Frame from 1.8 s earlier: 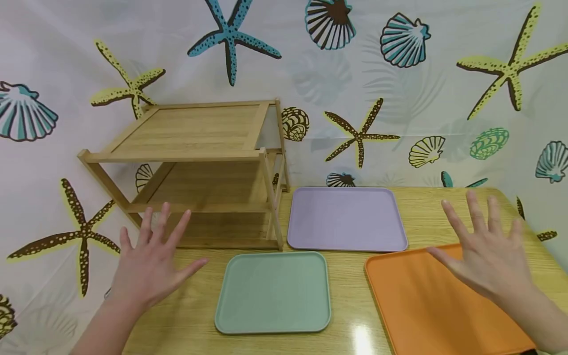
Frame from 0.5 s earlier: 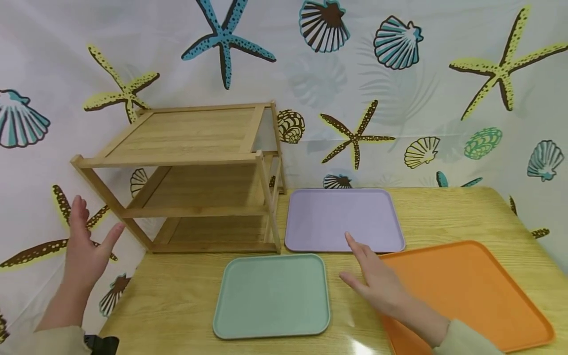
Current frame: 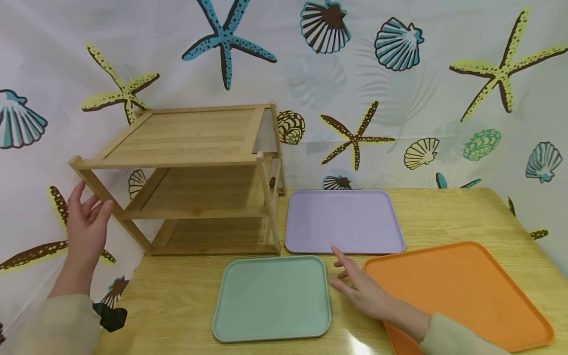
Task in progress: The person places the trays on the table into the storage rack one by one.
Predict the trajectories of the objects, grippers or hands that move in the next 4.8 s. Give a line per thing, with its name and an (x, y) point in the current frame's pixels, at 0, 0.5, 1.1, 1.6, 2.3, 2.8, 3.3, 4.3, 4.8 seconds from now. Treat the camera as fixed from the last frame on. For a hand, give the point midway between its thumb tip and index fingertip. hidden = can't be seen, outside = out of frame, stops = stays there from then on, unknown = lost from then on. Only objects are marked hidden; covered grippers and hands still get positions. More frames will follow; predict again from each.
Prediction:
mint green tray: (273, 298) (273, 298) (273, 297) (275, 296) (276, 286) (286, 278) (295, 265) (290, 229) (280, 199)
right hand: (311, 254) (303, 264) (302, 269) (303, 266) (306, 255) (316, 246) (326, 234) (335, 192) (331, 165)

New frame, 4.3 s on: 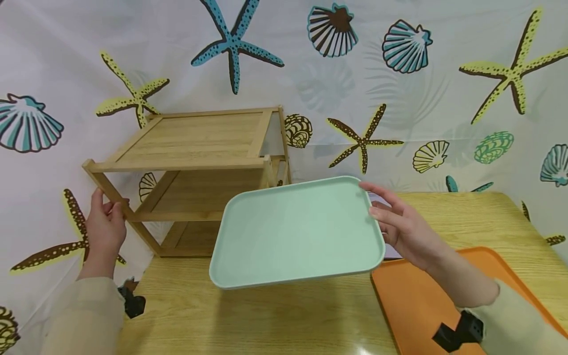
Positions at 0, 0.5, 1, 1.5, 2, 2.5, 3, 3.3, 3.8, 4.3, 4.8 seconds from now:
mint green tray: (297, 232) (288, 202) (275, 164) (253, 154) (224, 149) (217, 150) (217, 150) (213, 149) (197, 145) (192, 136) (189, 134)
right hand: (342, 195) (339, 168) (326, 141) (301, 133) (273, 135) (271, 143) (251, 170) (248, 171) (234, 164) (224, 154) (227, 146)

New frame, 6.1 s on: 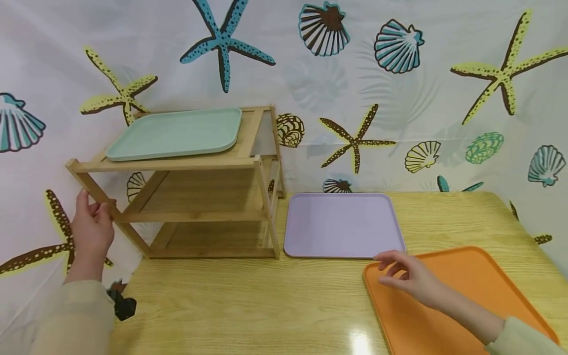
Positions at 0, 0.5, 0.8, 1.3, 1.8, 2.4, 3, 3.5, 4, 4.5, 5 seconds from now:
orange tray: (458, 299) (458, 299) (458, 299) (440, 308) (416, 309) (413, 310) (413, 310) (413, 309) (416, 308) (414, 308) (406, 302)
right hand: (352, 259) (360, 287) (349, 292) (331, 293) (312, 288) (398, 273) (438, 280) (438, 282) (442, 277) (444, 276) (440, 272)

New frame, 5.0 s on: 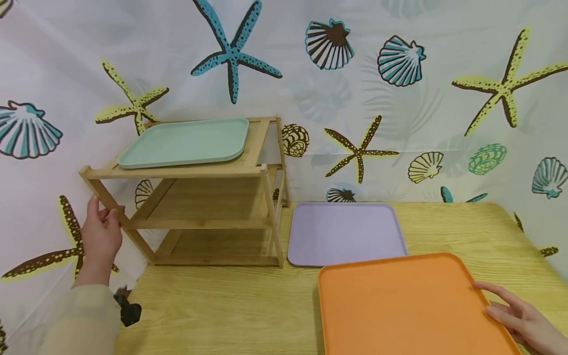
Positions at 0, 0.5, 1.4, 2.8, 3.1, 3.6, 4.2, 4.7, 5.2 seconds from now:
orange tray: (412, 312) (388, 297) (327, 299) (233, 276) (223, 276) (195, 277) (188, 271) (188, 248) (197, 228)
right hand: (445, 282) (432, 272) (379, 271) (298, 253) (286, 251) (261, 247) (247, 244) (246, 233) (247, 219)

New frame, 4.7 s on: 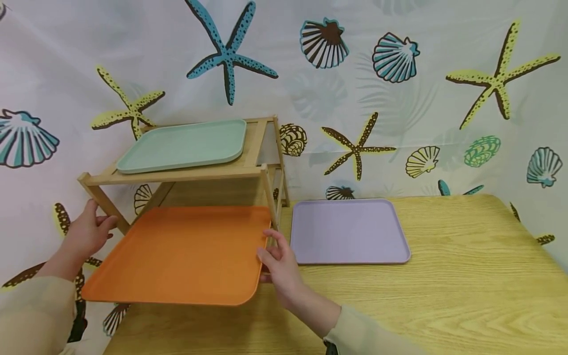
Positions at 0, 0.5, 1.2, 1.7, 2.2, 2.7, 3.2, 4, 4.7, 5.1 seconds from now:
orange tray: (189, 250) (198, 231) (199, 225) (201, 216) (202, 208) (204, 199) stops
right hand: (247, 234) (248, 220) (243, 237) (246, 231) (242, 222) (239, 217) (239, 215) (316, 230) (346, 242) (344, 254)

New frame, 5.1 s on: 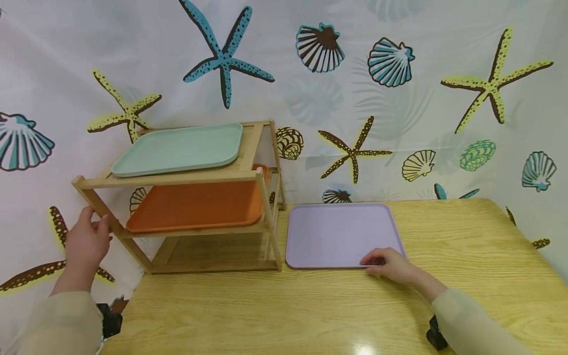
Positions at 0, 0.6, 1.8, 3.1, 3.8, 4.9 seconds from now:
lavender tray: (344, 235) (348, 252) (350, 278) (355, 284) (349, 304) (239, 320)
right hand: (340, 257) (347, 277) (385, 261) (388, 261) (395, 283) (291, 301)

